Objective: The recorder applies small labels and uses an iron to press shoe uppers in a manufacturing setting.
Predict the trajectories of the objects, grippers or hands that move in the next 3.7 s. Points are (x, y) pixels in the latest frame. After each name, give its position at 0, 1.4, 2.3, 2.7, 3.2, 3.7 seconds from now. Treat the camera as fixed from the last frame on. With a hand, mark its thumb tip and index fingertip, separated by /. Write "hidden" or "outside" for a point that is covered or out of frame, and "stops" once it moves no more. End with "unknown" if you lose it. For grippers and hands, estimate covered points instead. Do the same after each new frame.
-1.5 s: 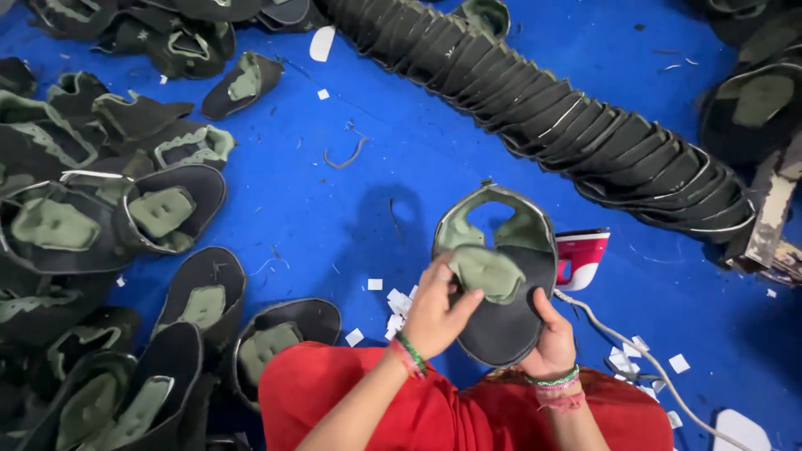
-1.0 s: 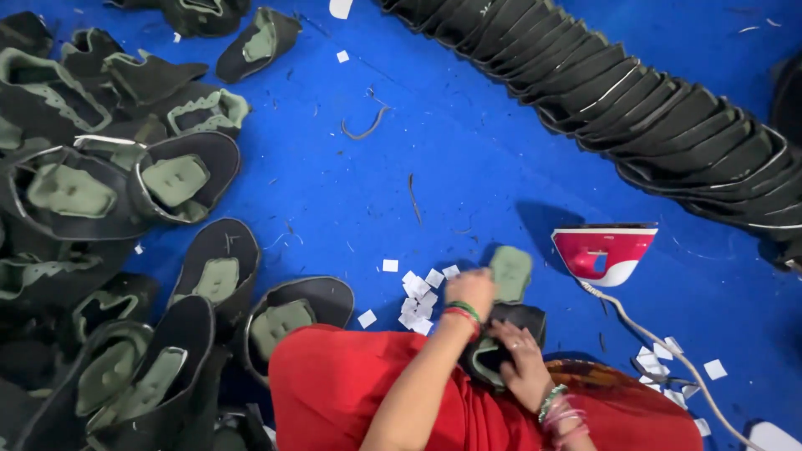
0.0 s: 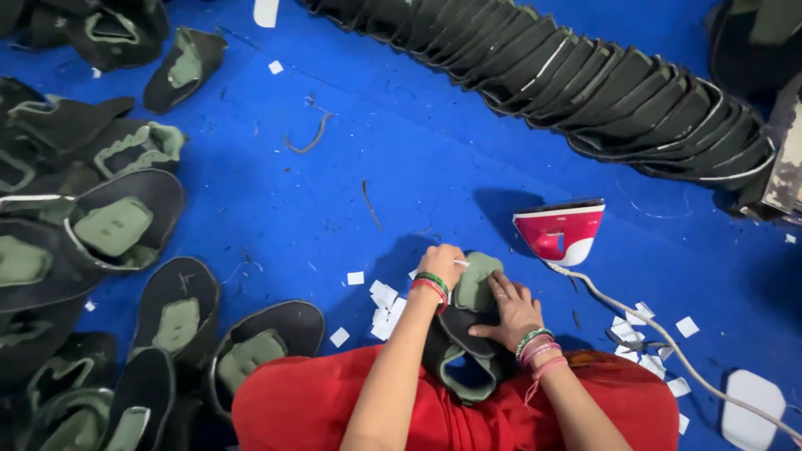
black shoe upper with green tongue: (469, 328) (477, 335) (477, 333) (484, 335) (483, 339) (476, 337)
pink and white iron: (559, 233) (559, 233) (559, 233) (564, 234) (523, 274) (522, 281)
small white label: (461, 263) hidden (487, 270) (487, 270) hidden hidden
left hand: (454, 260)/(458, 255) (501, 260)/(507, 251) (472, 320)/(478, 275) (468, 304)/(481, 277) (479, 310)/(476, 293) (514, 362)/(500, 324)
right hand: (472, 336)/(491, 275) (475, 340)/(495, 272) (477, 337)/(487, 279) (557, 253)/(567, 243) (485, 274)/(514, 262) (491, 275)/(518, 267)

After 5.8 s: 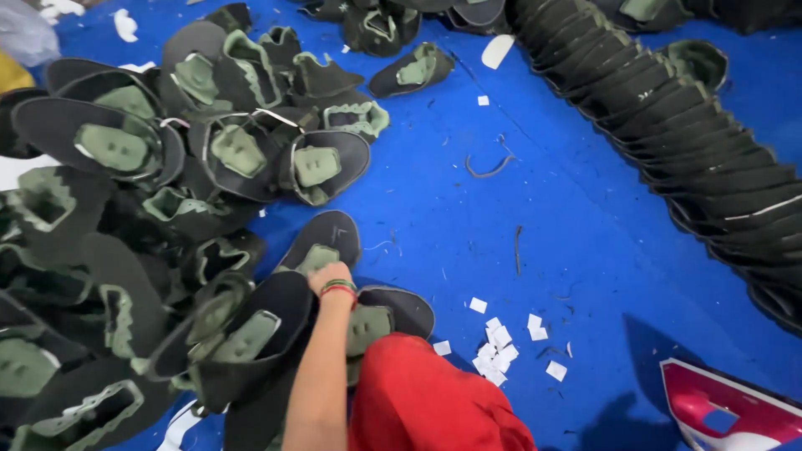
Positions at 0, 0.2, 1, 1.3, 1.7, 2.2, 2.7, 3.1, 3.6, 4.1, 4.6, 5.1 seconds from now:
black shoe upper with green tongue: (322, 251) (356, 201) (684, 399) (666, 415) (626, 437) (596, 401) (577, 412) (593, 423) (593, 428) (597, 422) (598, 424) (586, 408)
pink and white iron: (727, 411) (727, 411) (727, 411) (727, 411) (727, 411) (727, 411) (727, 411) (727, 411) (727, 411) (727, 411) (739, 379) (668, 397)
small white label: hidden hidden hidden hidden hidden hidden (575, 338) (613, 378) (612, 376) (612, 374) (619, 372) hidden
left hand: (342, 270)/(339, 268) (361, 211)/(361, 203) (584, 362)/(612, 353) (605, 402)/(616, 369) (626, 412)/(611, 393) (532, 326)/(542, 329) (569, 334)/(568, 330) (605, 373)/(602, 369) (583, 377)/(594, 367) (582, 392)/(604, 373) (588, 384)/(611, 369) outside/(599, 418)

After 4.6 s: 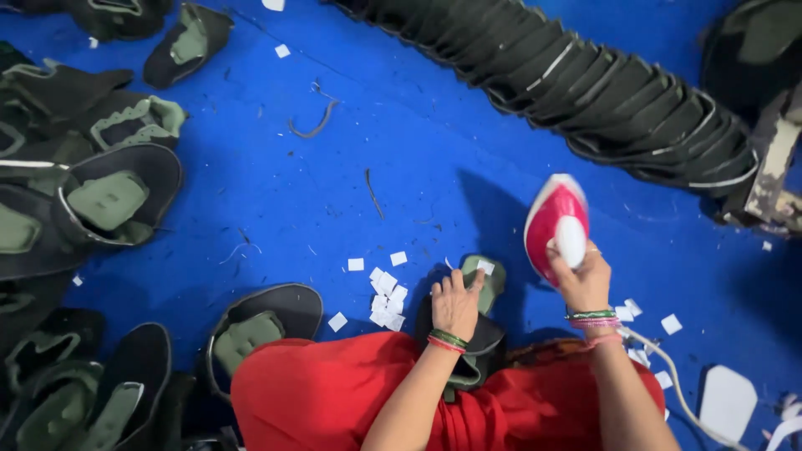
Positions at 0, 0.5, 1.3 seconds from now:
pink and white iron: (558, 229) (521, 269) (518, 273)
left hand: (467, 290)/(479, 268) (502, 342)/(486, 312) (511, 368)/(505, 320)
right hand: (551, 251)/(562, 241) (492, 260)/(524, 240) (492, 267)/(517, 244)

